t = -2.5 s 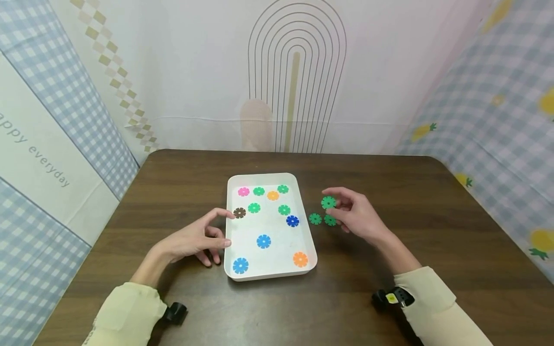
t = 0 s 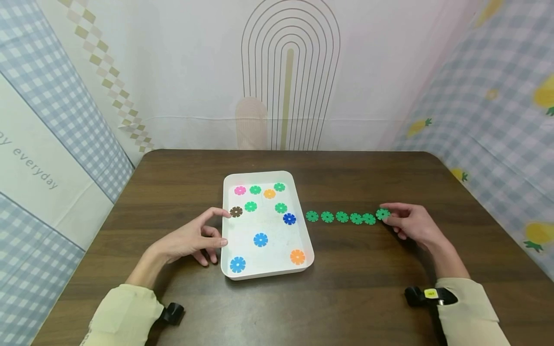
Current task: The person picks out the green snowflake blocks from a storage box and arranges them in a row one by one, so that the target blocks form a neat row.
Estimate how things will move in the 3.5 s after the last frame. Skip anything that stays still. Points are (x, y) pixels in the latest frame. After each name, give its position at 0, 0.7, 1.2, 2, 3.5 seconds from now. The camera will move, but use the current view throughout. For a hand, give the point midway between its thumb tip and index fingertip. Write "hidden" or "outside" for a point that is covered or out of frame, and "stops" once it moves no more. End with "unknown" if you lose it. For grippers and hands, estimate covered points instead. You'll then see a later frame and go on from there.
right hand: (384, 212) (384, 215) (384, 215) (369, 201) (285, 205)

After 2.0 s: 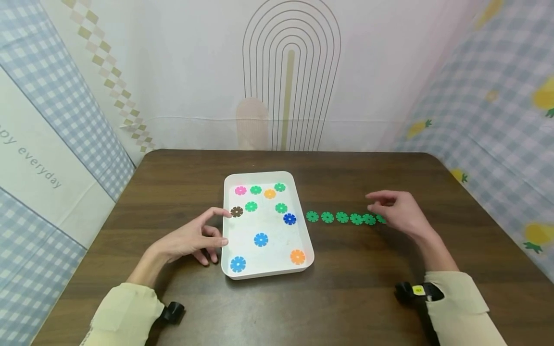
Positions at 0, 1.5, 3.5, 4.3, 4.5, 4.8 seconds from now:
right hand: (369, 202) (285, 205) (283, 206) (282, 207) (283, 206) (284, 202)

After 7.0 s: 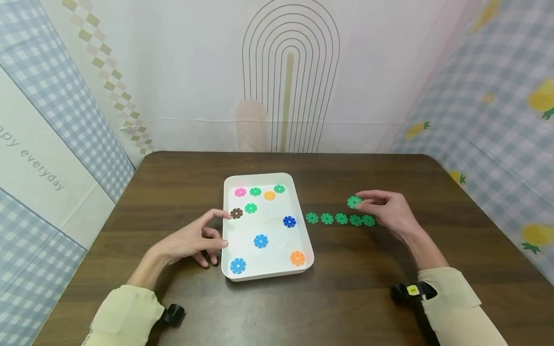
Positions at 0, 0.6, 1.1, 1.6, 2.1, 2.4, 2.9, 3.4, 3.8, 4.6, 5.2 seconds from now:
green snowflake block: (354, 202) (369, 204) (381, 207) (397, 211) (398, 216) (397, 217) stops
right hand: (358, 201) (373, 204) (384, 206) (399, 210) (401, 215) (401, 215) (400, 216) (402, 212) (383, 188) (314, 179) (275, 183)

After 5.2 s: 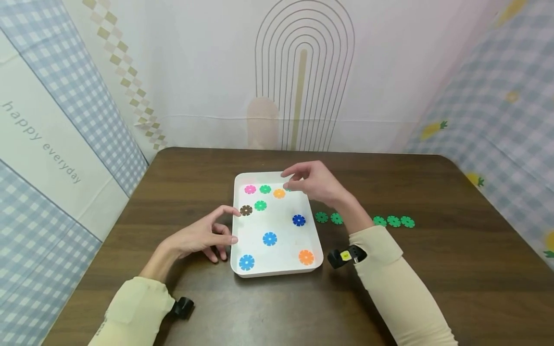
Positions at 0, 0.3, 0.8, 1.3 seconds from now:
right hand: (285, 182) (274, 185) (265, 191) (261, 198)

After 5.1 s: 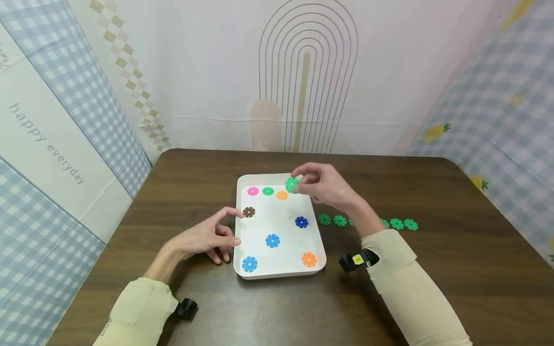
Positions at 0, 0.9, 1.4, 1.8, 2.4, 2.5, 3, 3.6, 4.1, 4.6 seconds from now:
green snowflake block: (292, 185) (311, 198) (336, 209) (356, 212) (380, 206) (385, 207) (403, 206) (423, 213) (428, 222) (425, 223)
right hand: (294, 184) (315, 196) (338, 209) (358, 212) (381, 206) (386, 206) (405, 205) (423, 212) (430, 220) (430, 221)

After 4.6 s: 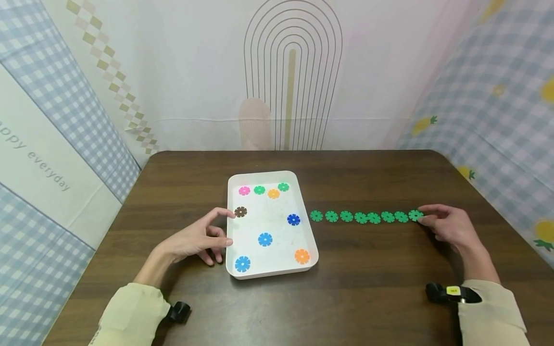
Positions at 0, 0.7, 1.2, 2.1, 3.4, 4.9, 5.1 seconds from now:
right hand: (420, 214) (420, 214) (407, 196) (308, 177) (288, 182) (285, 190) (285, 191)

